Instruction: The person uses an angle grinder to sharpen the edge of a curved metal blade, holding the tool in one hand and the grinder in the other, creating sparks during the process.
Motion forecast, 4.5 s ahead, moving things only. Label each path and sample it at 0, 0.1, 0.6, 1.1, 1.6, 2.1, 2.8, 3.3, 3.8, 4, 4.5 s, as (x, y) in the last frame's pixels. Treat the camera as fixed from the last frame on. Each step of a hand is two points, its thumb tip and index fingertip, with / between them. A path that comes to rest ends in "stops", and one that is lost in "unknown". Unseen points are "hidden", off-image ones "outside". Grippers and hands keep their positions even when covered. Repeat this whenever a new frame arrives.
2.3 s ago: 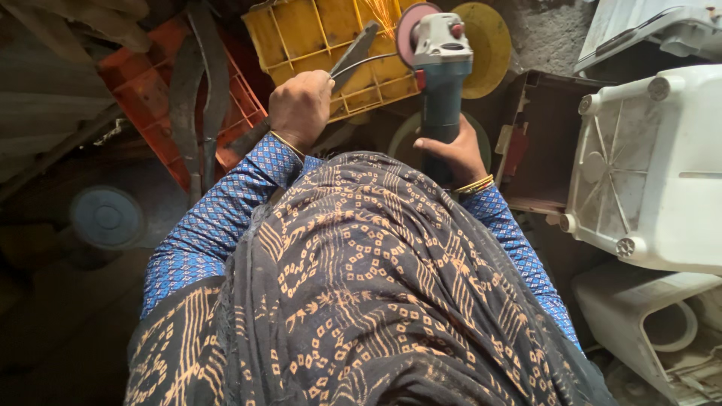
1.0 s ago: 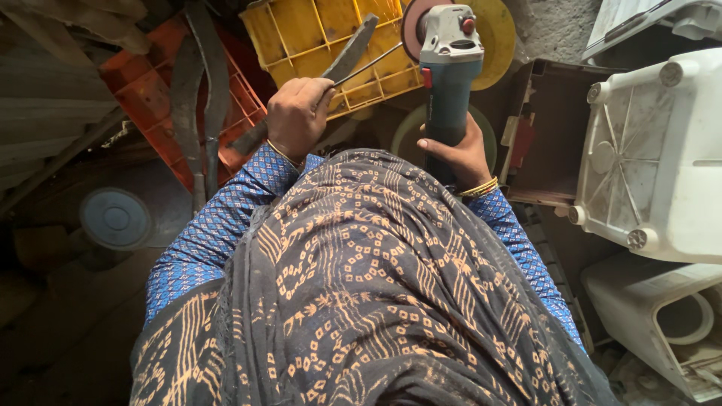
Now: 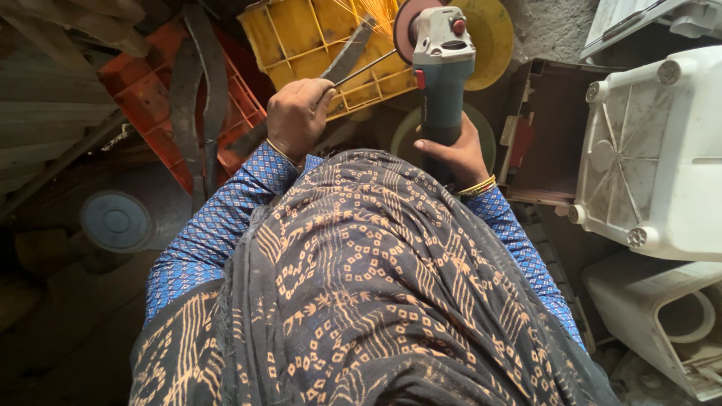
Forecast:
teal and silver angle grinder: (441, 77) (440, 77) (444, 76) (433, 79) (435, 80) (436, 78) (430, 78) (423, 82) (436, 79) (440, 76) (428, 80)
thin curved metal strip: (363, 69) (362, 69) (361, 65) (353, 65) (356, 67) (357, 68) (355, 71) (353, 77) (364, 84) (363, 81) (361, 88)
left hand: (333, 92)/(329, 87) (333, 90)/(330, 86) (329, 87)/(328, 83) (329, 86)/(326, 84) (328, 90)/(325, 90) (327, 91)/(325, 90) (327, 95)/(327, 99) (330, 98)/(331, 103) (331, 109)/(330, 117) stops

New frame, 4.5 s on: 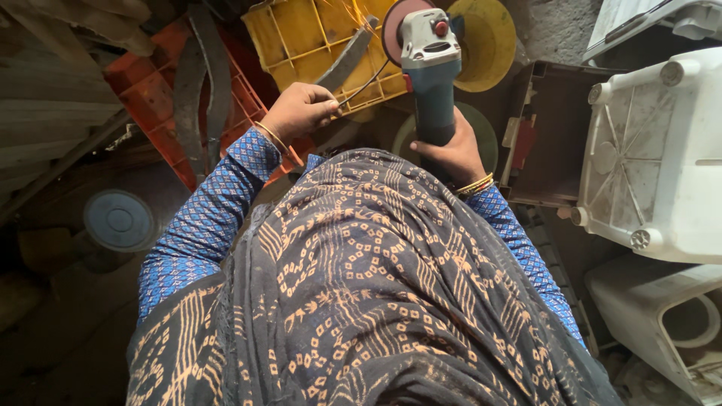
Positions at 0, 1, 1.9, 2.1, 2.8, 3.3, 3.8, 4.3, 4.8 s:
teal and silver angle grinder: (431, 77) (436, 76) (446, 77) (435, 79) (455, 77) (442, 78) (445, 79) (482, 94) (509, 133)
thin curved metal strip: (364, 86) (366, 79) (366, 70) (362, 74) (355, 59) (361, 67) (363, 64) (320, 76) (321, 92)
left hand: (336, 107)/(337, 115) (335, 101)/(335, 106) (335, 96)/(336, 106) (335, 94)/(336, 102) (327, 86)/(336, 96) (333, 93)/(338, 107) (333, 93)/(339, 104) (310, 113)/(310, 107) (308, 133)/(310, 121)
right hand: (414, 147)/(426, 117) (416, 145)/(429, 115) (422, 145)/(435, 115) (418, 148)/(429, 118) (427, 144)/(440, 115) (420, 145)/(434, 111) (420, 144)/(434, 113) (448, 138)/(464, 112) (485, 138)/(502, 118)

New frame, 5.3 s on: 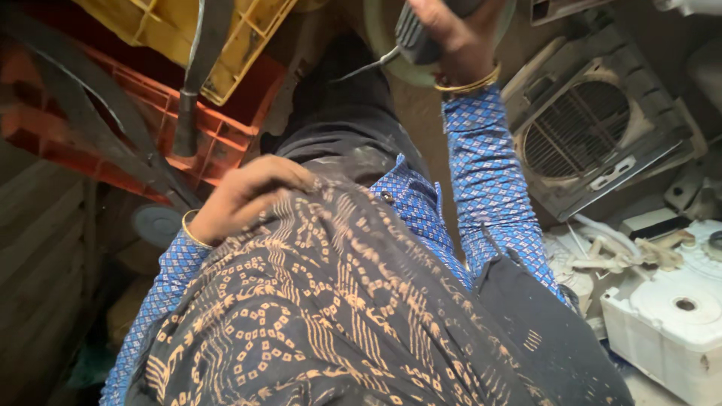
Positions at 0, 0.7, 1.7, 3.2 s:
teal and silver angle grinder: (426, 25) (444, 28) outside outside
thin curved metal strip: (199, 94) (211, 119) (156, 20) (165, 34)
left hand: (284, 195)/(299, 186) (199, 168)/(206, 161) (179, 99)/(191, 86) (171, 93)/(175, 78)
right hand: (421, 6)/outside (442, 8)/outside (337, 89)/(338, 21) (312, 91)/(297, 32)

